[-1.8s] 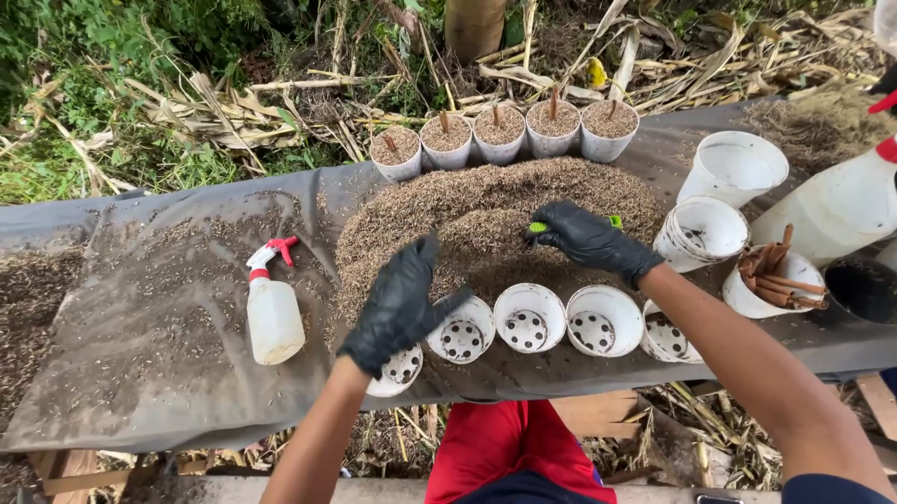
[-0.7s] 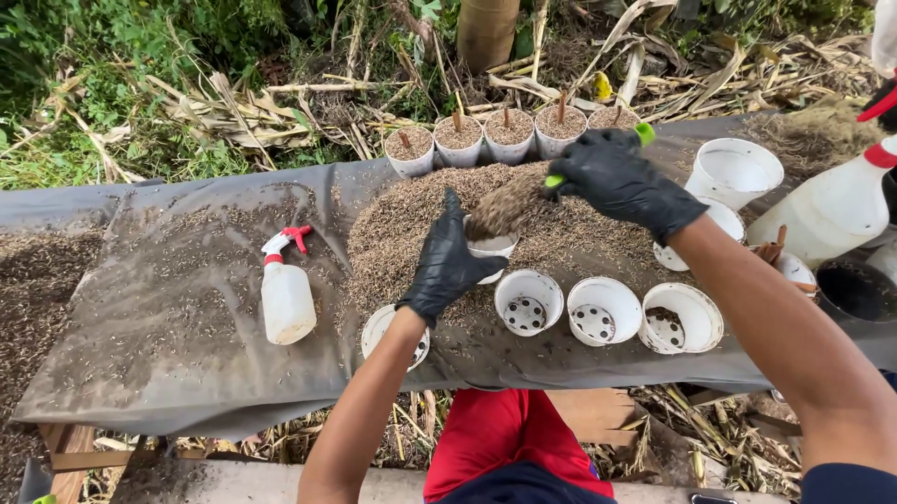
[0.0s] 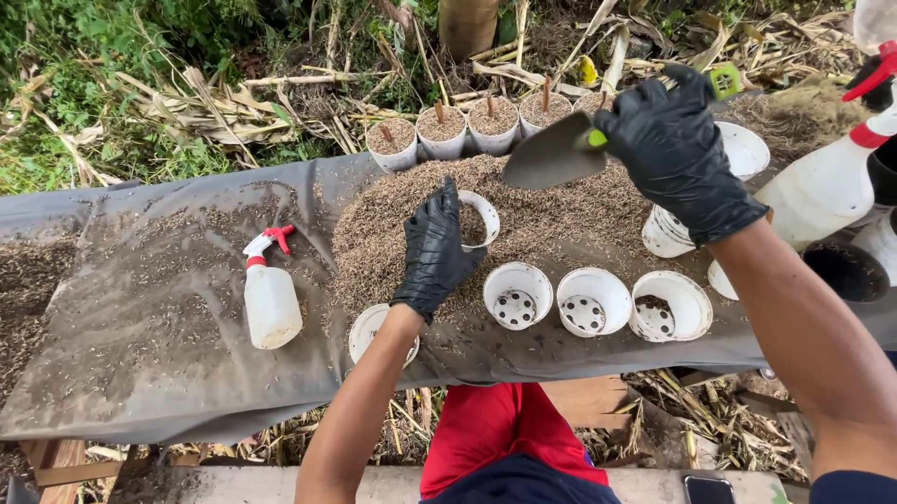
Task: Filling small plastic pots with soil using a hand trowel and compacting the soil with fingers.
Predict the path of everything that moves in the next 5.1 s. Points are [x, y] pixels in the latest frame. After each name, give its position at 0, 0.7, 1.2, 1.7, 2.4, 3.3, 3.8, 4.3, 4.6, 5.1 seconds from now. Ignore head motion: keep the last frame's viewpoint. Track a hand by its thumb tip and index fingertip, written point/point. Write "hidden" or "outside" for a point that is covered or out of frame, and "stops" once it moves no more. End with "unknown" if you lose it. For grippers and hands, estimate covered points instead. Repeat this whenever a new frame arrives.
hand trowel with green and black handle: [594, 137] [510, 230] [547, 213] [535, 190] [586, 213] [560, 188] [582, 171] [529, 236] [532, 222] [571, 176]
small white plastic pot: [471, 223] [444, 255] [434, 240] [468, 231] [436, 231] [450, 245] [446, 237] [433, 241] [411, 227] [440, 236]
left hand: [489, 249]/[447, 177] [466, 279]/[419, 210] [458, 263]/[406, 201] [487, 261]/[436, 189] [456, 261]/[410, 188] [469, 274]/[430, 200] [464, 270]/[430, 196] [460, 268]/[433, 219] [436, 253]/[402, 199] [461, 259]/[412, 192]
right hand: [675, 143]/[675, 73] [514, 243]/[518, 232] [546, 232]/[545, 215] [521, 175]/[551, 166] [549, 225]/[561, 212] [560, 206]/[561, 181] [588, 188]/[596, 165] [558, 237]/[560, 223] [532, 243]/[528, 230] [566, 193]/[572, 171]

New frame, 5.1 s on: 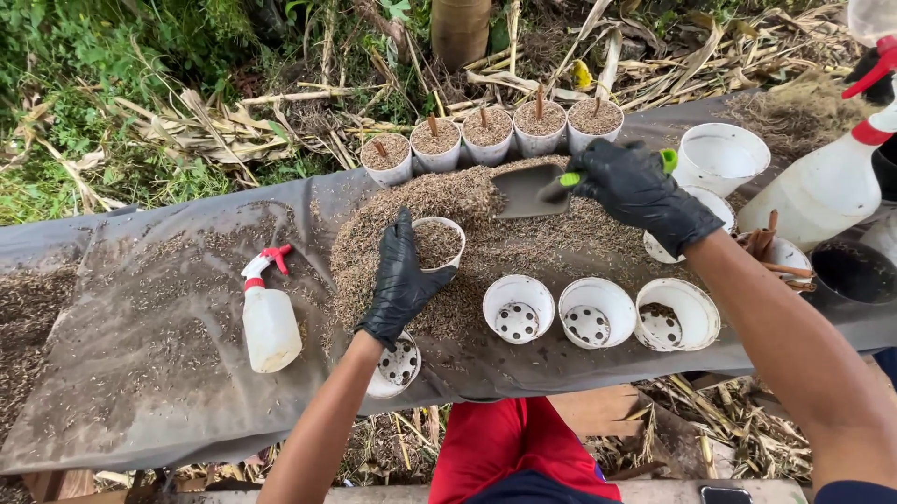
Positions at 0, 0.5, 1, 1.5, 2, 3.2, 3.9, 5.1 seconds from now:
hand trowel with green and black handle: [566, 181] [558, 166] [539, 234] [546, 217] [538, 197] [520, 244] [533, 198] [565, 222]
small white plastic pot: [436, 246] [442, 241] [421, 241] [417, 253] [457, 249] [405, 247] [437, 245] [455, 257]
left hand: [458, 270]/[406, 203] [467, 265]/[419, 195] [446, 265]/[395, 198] [439, 280]/[396, 213] [481, 274]/[427, 205] [426, 276]/[385, 212] [458, 270]/[408, 199] [480, 284]/[442, 217]
right hand: [562, 198]/[567, 176] [573, 176]/[579, 151] [558, 232]/[563, 217] [557, 229]/[558, 209] [531, 202]/[541, 172] [525, 259]/[520, 247] [543, 215]/[540, 190] [572, 240]/[575, 214]

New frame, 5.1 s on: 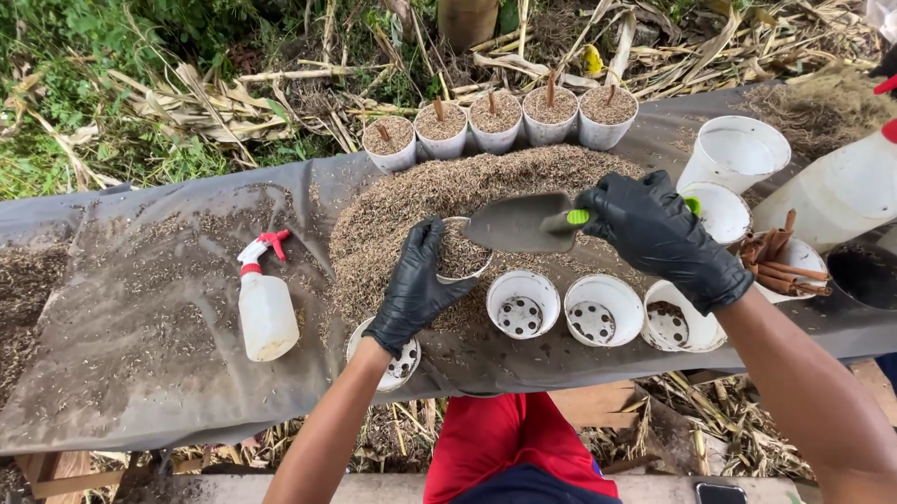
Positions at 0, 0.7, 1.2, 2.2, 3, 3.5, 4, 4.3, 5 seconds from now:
hand trowel with green and black handle: [575, 218] [563, 215] [553, 229] [565, 223] [541, 230] [564, 219] [568, 209] [566, 234] [562, 248]
small white plastic pot: [460, 252] [470, 259] [459, 257] [457, 251] [455, 257] [457, 252] [448, 250] [410, 249] [384, 299]
left hand: [484, 280]/[447, 210] [490, 284]/[429, 192] [481, 280]/[425, 198] [478, 276]/[425, 192] [474, 282]/[414, 194] [477, 282]/[414, 195] [467, 282]/[416, 202] [431, 275]/[394, 213] [402, 334]/[365, 272]
right hand: [581, 237]/[585, 209] [572, 234]/[579, 207] [562, 252]/[569, 215] [569, 241]/[570, 205] [550, 249]/[560, 219] [580, 234]/[584, 198] [564, 232]/[574, 195] [557, 249]/[570, 230] [788, 203]/[783, 186]

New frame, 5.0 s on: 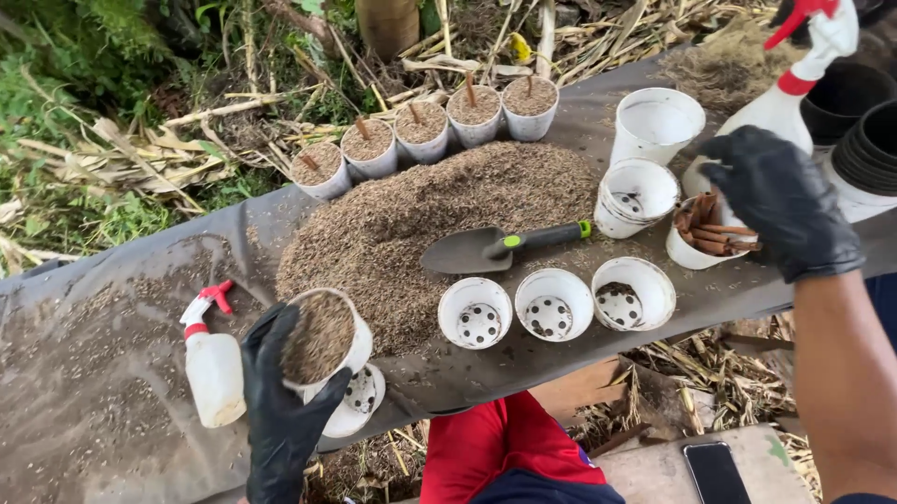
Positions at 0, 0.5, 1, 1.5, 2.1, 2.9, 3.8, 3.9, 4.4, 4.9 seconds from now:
small white plastic pot: [322, 339] [396, 350] [417, 371] [430, 378] [424, 371] [430, 348] stops
small white plastic pot: [475, 314] [475, 314] [475, 314] [475, 314] [472, 310] [467, 283] stops
brown stick cutting: hidden hidden [713, 179] [557, 273] hidden hidden [426, 325] stops
left hand: [349, 371]/[295, 316] [428, 375]/[367, 327] [456, 389]/[387, 357] [467, 389]/[399, 368] [457, 382]/[387, 365] [465, 364]/[392, 335] [463, 357]/[392, 329] [461, 357]/[391, 328] [459, 362]/[391, 330] [458, 363]/[393, 330]
right hand: [701, 167]/[695, 151] [734, 188]/[707, 181] [753, 161]/[752, 143] [575, 259]/[578, 257] [479, 358]/[468, 347] [477, 305]/[472, 293] [424, 311]/[421, 303] [421, 317]/[418, 307] [426, 322]/[428, 319] [426, 317]/[426, 314]

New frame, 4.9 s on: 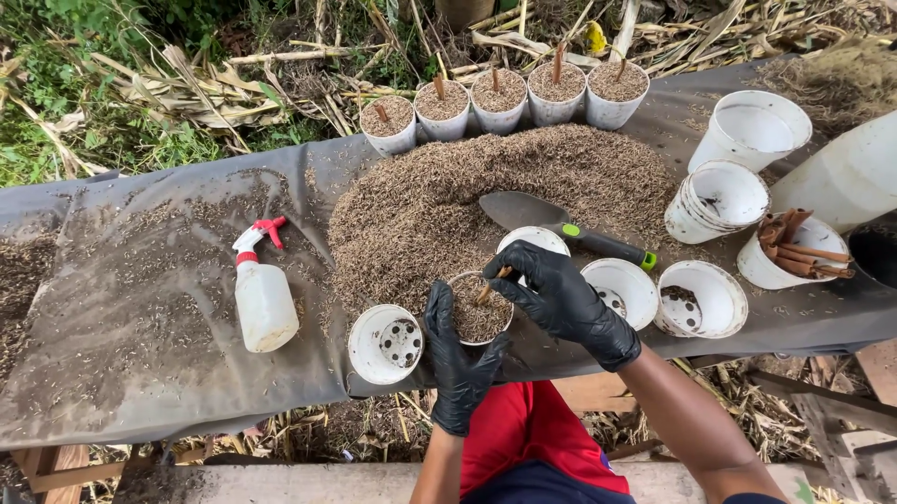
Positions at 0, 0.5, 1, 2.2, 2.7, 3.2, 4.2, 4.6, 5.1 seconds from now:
brown stick cutting: [492, 284] [488, 287] [486, 295] hidden hidden hidden [480, 302] stops
left hand: [506, 333]/[447, 288] [507, 332]/[448, 287] [508, 334]/[449, 288] [512, 334]/[457, 286] [510, 333]/[454, 288] [509, 330]/[455, 286] [504, 345]/[464, 297] [506, 335]/[463, 288] [508, 366]/[469, 323]
right hand: [490, 278]/[490, 275] [476, 289]/[479, 288] [470, 299]/[474, 286] [472, 303]/[476, 290] [467, 307]/[477, 295] [473, 300]/[478, 288] [489, 354]/[486, 289] [487, 346]/[479, 288] [522, 339]/[496, 299]

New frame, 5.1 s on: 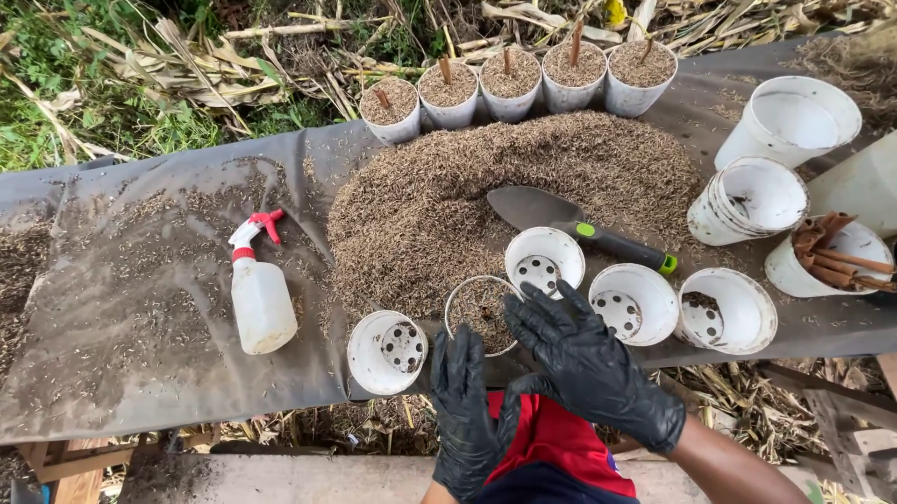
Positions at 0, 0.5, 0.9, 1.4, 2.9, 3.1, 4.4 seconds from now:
left hand: [515, 384]/[475, 340] [522, 389]/[486, 348] [513, 381]/[494, 340] [517, 363]/[470, 301] [527, 371]/[469, 313] [518, 369]/[471, 312] [512, 371]/[469, 316]
right hand: [531, 356]/[504, 313] [506, 393]/[502, 335] [505, 373]/[499, 336] [490, 362]/[489, 284] [506, 373]/[505, 303] [500, 374]/[502, 301] [501, 364]/[499, 310]

